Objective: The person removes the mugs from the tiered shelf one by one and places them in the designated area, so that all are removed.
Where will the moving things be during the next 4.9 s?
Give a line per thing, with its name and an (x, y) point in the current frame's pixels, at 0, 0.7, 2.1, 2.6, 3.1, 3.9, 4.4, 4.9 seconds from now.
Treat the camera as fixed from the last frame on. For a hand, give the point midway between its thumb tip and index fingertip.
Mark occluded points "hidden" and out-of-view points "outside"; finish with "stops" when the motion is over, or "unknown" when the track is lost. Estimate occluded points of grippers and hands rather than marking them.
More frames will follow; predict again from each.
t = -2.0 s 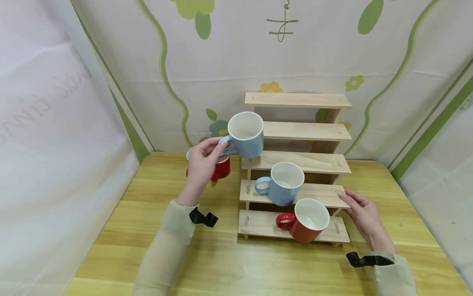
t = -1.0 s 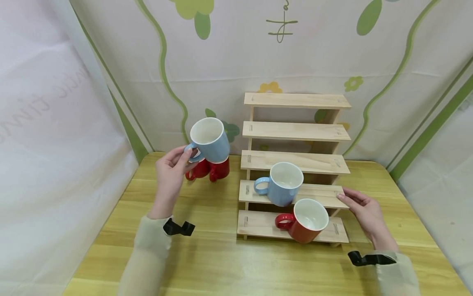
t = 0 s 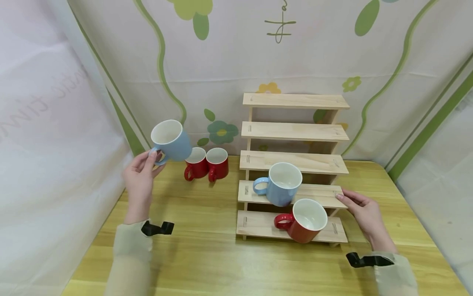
light blue mug: (171, 141) (162, 141) (172, 161) stops
left hand: (154, 151) (149, 150) (164, 168) (164, 170) (164, 170) (164, 169) (159, 171) (158, 166)

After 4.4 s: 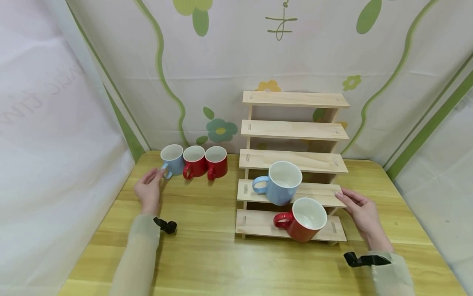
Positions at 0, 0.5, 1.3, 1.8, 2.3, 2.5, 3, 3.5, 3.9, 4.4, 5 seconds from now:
left hand: (157, 170) (157, 164) (182, 161) (202, 164) (228, 172) (236, 176) (256, 183) (264, 185) (266, 184) stops

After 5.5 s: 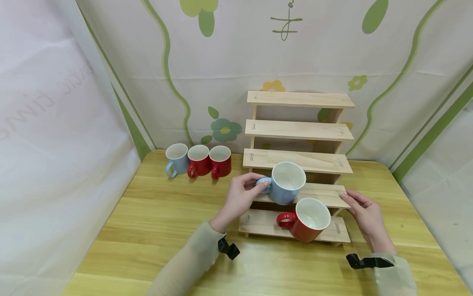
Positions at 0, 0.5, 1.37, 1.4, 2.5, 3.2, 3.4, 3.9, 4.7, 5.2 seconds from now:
light blue mug: (287, 183) (281, 182) (260, 181) (258, 181) (191, 173) (171, 177) (169, 180) (171, 184) (174, 182) (175, 183)
left hand: (269, 182) (264, 183) (242, 184) (241, 184) (173, 182) (155, 188) (154, 190) (157, 193) (161, 191) (162, 192)

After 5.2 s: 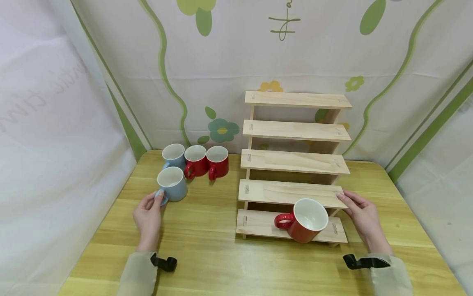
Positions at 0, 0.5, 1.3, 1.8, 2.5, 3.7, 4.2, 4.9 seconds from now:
left hand: (159, 194) (158, 193) (161, 174) (189, 173) (228, 187) (258, 203) (272, 212) (280, 221)

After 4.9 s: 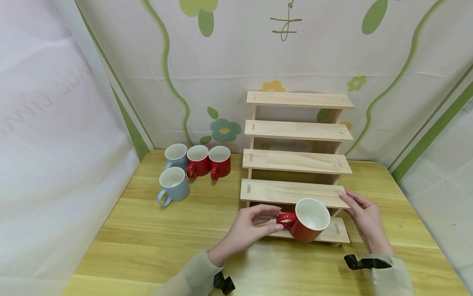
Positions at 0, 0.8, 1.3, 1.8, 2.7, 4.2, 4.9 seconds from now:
red mug: (310, 220) (310, 220) (310, 220) (310, 221) (309, 220) (289, 218) (257, 214)
left hand: (282, 220) (288, 222) (290, 223) (292, 223) (292, 222) (271, 222) (238, 219)

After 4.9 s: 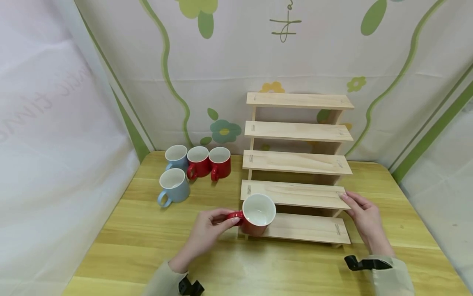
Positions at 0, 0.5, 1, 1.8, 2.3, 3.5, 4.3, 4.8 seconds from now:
red mug: (257, 215) (237, 213) (220, 204) (213, 194) (210, 188) (211, 191) (206, 190) (203, 187)
left hand: (238, 220) (216, 218) (197, 210) (193, 200) (194, 196) (196, 199) (193, 199) (192, 196)

